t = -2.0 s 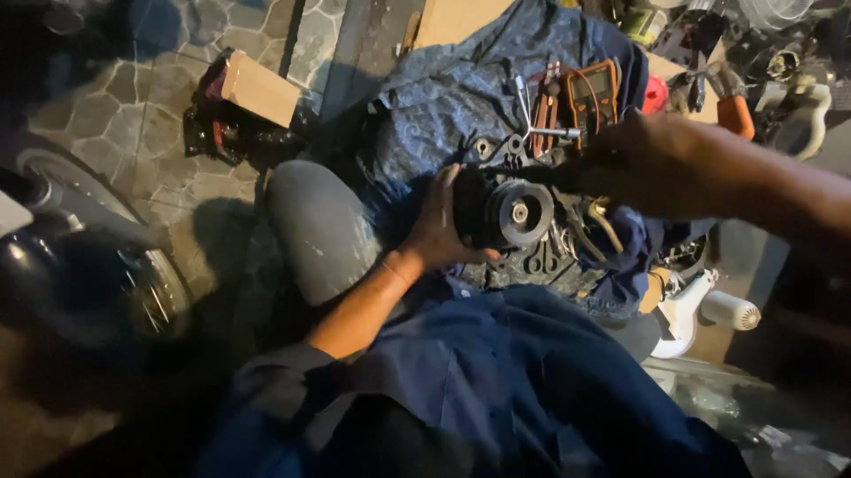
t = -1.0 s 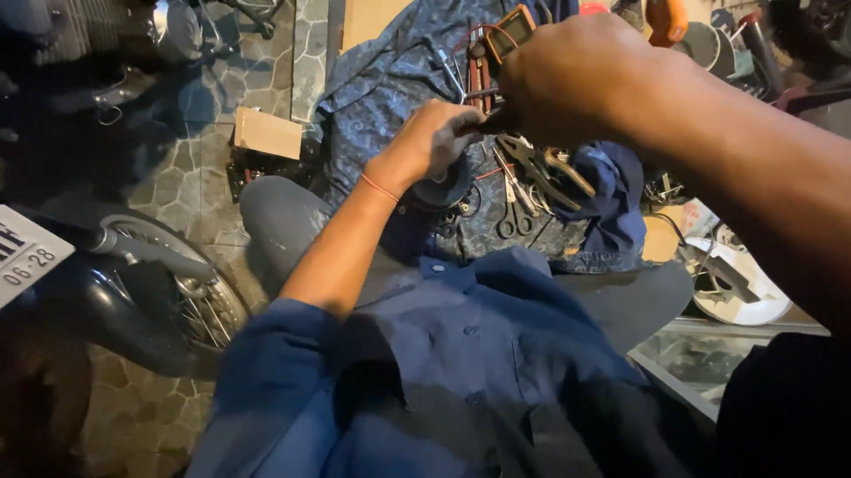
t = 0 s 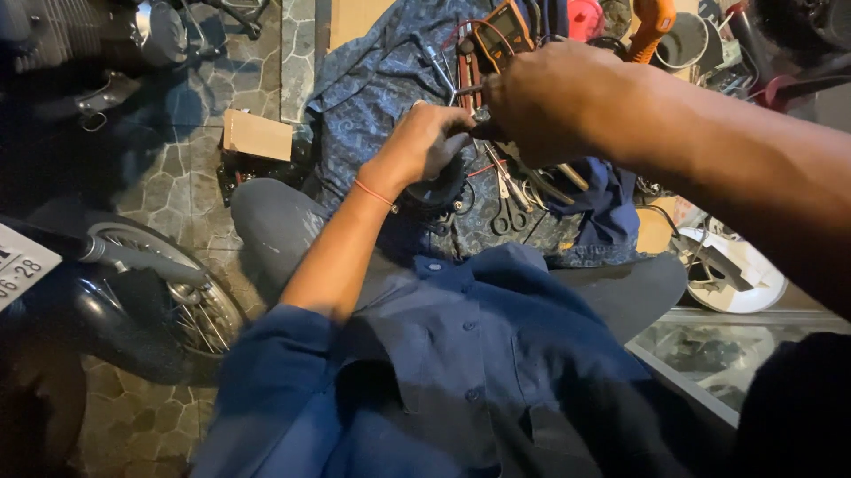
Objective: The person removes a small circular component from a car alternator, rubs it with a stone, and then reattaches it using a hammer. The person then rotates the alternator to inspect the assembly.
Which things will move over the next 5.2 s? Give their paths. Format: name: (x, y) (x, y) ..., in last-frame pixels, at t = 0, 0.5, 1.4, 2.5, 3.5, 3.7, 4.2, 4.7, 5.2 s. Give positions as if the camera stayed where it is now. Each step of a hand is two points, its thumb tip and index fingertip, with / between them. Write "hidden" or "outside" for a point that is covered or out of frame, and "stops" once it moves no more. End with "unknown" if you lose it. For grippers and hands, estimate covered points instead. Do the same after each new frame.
black car alternator with pulley: (433, 179) (424, 171) (429, 170) (428, 168) (417, 172) (417, 172) (417, 172) (427, 171) (430, 167)
black-handled screwdriver: (484, 130) (475, 124) (482, 125) (477, 115) (419, 170) (408, 197) (394, 206) (396, 218) (386, 202)
left hand: (467, 138)/(478, 132) (436, 222)/(391, 134) (437, 222)/(393, 135) (438, 218)/(394, 133) (400, 180)/(403, 199) (399, 211)/(396, 216) (401, 204)/(409, 201) (445, 209)/(372, 185) (450, 209)/(366, 182)
right hand: (531, 118)/(516, 112) (509, 138)/(515, 125) (535, 149)/(561, 151) (469, 113)/(516, 110) (446, 163)/(471, 141) (429, 195)/(469, 175) (401, 197)/(445, 192) (415, 211)/(421, 202) (418, 194)/(404, 189)

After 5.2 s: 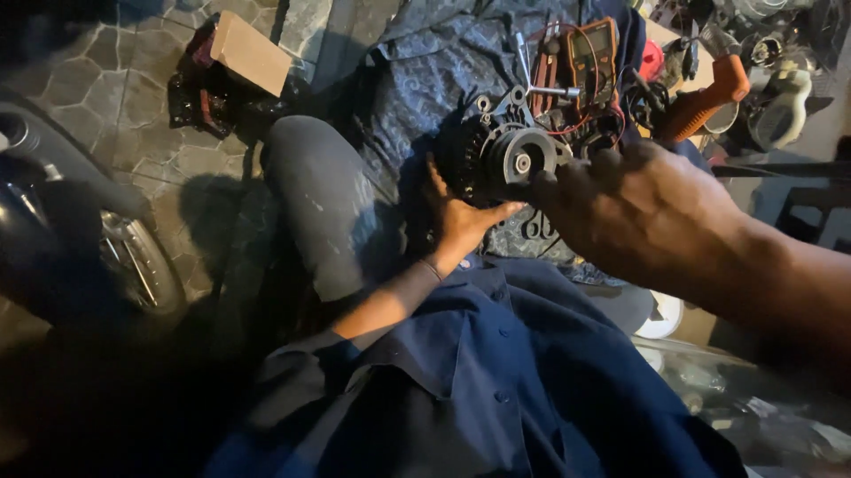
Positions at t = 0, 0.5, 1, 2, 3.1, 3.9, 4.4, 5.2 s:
black car alternator with pulley: (501, 159) (508, 164) (505, 165) (503, 164) (501, 165) (500, 163) (545, 175) (519, 162)
black-handled screwdriver: (529, 194) (556, 209) (549, 204) (568, 213) (536, 203) (565, 201) (616, 160) (636, 216)
left hand: (518, 208)/(428, 156) (517, 215)/(437, 160) (520, 210)/(447, 156) (519, 218)/(451, 159) (505, 212)/(479, 179) (509, 216)/(428, 163) (546, 168)/(539, 156) (521, 186)/(551, 191)
right hand: (574, 195)/(560, 186) (583, 223)/(588, 211) (580, 218)/(570, 211) (590, 238)/(607, 209) (581, 247)/(584, 239) (593, 218)/(591, 210) (639, 164)/(636, 164) (649, 213)/(655, 221)

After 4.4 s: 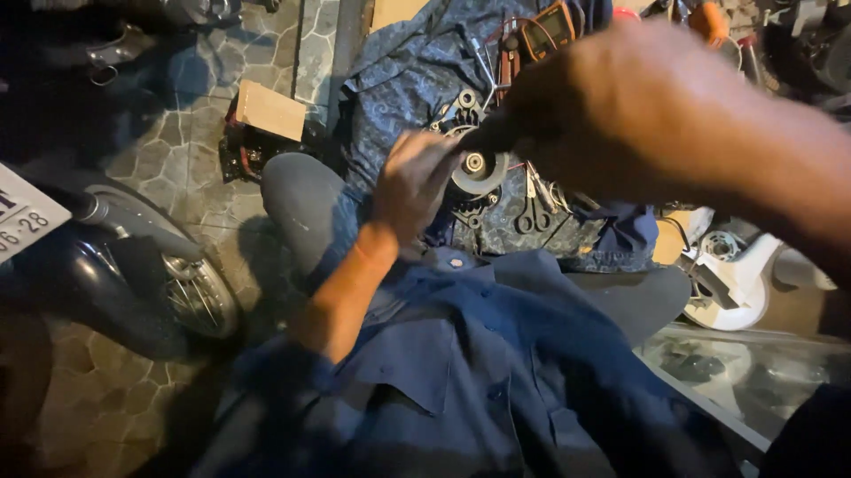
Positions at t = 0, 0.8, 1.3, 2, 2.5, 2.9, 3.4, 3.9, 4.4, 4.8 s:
black-handled screwdriver: (489, 135) (561, 186) (559, 192) (552, 193) (544, 195) (560, 199) (556, 194) (540, 196) (551, 192) (560, 198)
left hand: (461, 156)/(463, 145) (478, 178)/(505, 177) (495, 183)/(506, 179) (478, 210)/(418, 140) (480, 208)/(417, 137) (479, 206)/(417, 138) (484, 206)/(421, 136) (478, 209)/(417, 138) stops
right hand: (505, 135)/(517, 135) (567, 181)/(589, 189) (566, 207)/(589, 187) (560, 201)/(600, 221) (610, 220)/(597, 204) (600, 204)/(573, 183) (568, 190)/(592, 192) (596, 219)/(570, 193) (570, 192)/(567, 192) (560, 199)/(578, 219)

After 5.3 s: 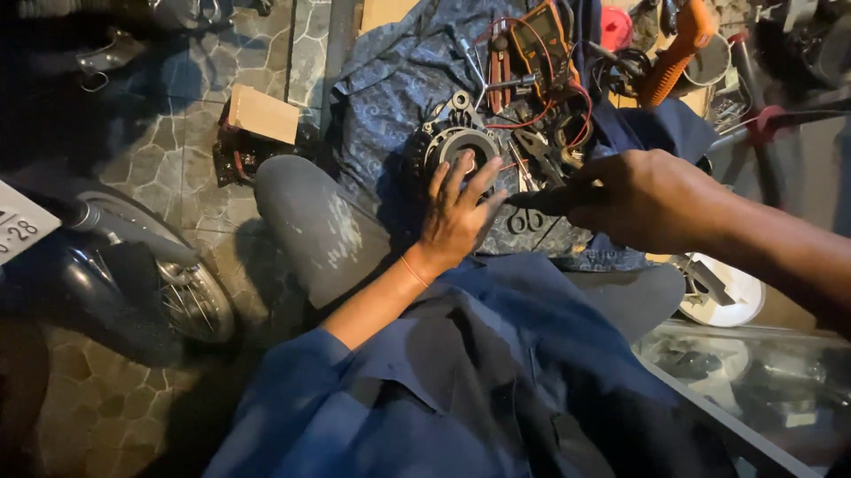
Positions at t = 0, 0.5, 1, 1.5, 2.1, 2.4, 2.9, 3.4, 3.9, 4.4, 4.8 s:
black-handled screwdriver: (556, 200) (502, 117) (457, 90) (455, 88) (456, 95) (453, 81) (442, 89) (473, 99) (460, 95) (456, 101) (456, 79)
left hand: (497, 197)/(507, 192) (464, 136)/(472, 129) (443, 117)/(444, 113) (438, 117)/(444, 112) (452, 161)/(426, 119) (454, 166)/(427, 119) (452, 164)/(426, 120) (453, 163)/(429, 121) (447, 144)/(429, 125) (451, 156)/(434, 124) (452, 165)/(426, 120)
right hand: (574, 214)/(567, 198) (507, 128)/(554, 125) (476, 83)/(491, 74) (491, 92)/(499, 87) (504, 103)/(494, 91) (450, 83)/(457, 103) (505, 108)/(452, 79) (506, 134)/(488, 79) (523, 107)/(540, 124) (517, 115)/(498, 93) (441, 85)/(500, 109)

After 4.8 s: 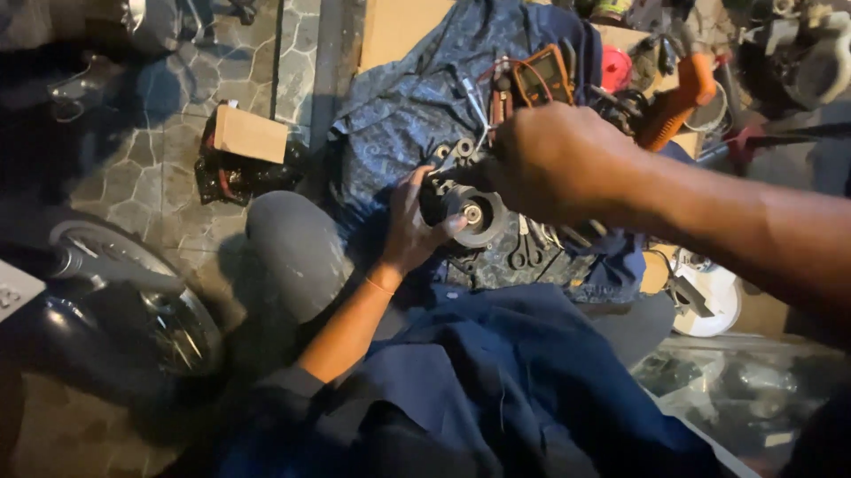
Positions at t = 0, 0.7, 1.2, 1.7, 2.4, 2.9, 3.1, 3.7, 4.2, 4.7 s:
black car alternator with pulley: (463, 207) (458, 209) (471, 220) (471, 220) (471, 220) (466, 224) (468, 224) (506, 238) (500, 262) (509, 262)
black-handled screwdriver: (479, 174) (477, 163) (528, 193) (578, 216) (522, 201) (530, 202) stops
left hand: (460, 223)/(431, 173) (461, 219)/(437, 173) (442, 204)/(436, 165) (505, 171)/(510, 157) (397, 201)/(397, 199) (397, 189)/(407, 187) (405, 190)/(406, 181) (476, 229)/(453, 207) (479, 197)/(461, 203) (482, 214)/(464, 222)
right hand: (460, 173)/(520, 200) (483, 176)/(525, 183) (520, 182)/(537, 172) (575, 254)/(578, 206) (530, 240)/(539, 202) (478, 229)/(499, 186) (457, 239)/(501, 176) (535, 220)/(541, 216) (540, 225)/(542, 218) (538, 223)/(536, 221)

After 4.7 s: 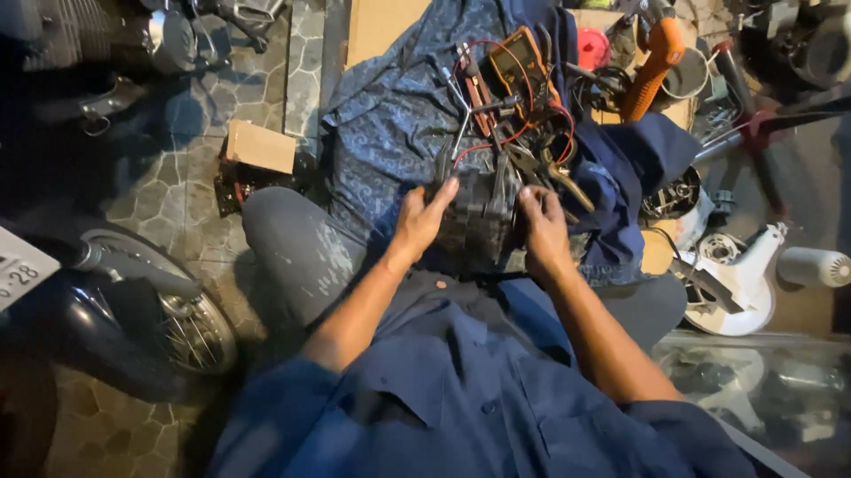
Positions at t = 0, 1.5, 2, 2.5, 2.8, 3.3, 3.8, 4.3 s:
black car alternator with pulley: (481, 219) (445, 205) (440, 194) (458, 195) (457, 200) (459, 218) stops
left hand: (458, 180)/(448, 197) (427, 220)/(406, 181) (402, 208)/(399, 190) (435, 182)/(422, 170) (432, 198)/(420, 177) (421, 223)/(414, 194) (431, 201)/(425, 186) (421, 199)/(419, 176)
right hand: (519, 190)/(520, 191) (481, 218)/(494, 191) (463, 223)/(489, 176) (482, 221)/(500, 179) (483, 236)/(505, 184) (476, 272)/(497, 204) (465, 265)/(498, 195) (469, 264)/(503, 207)

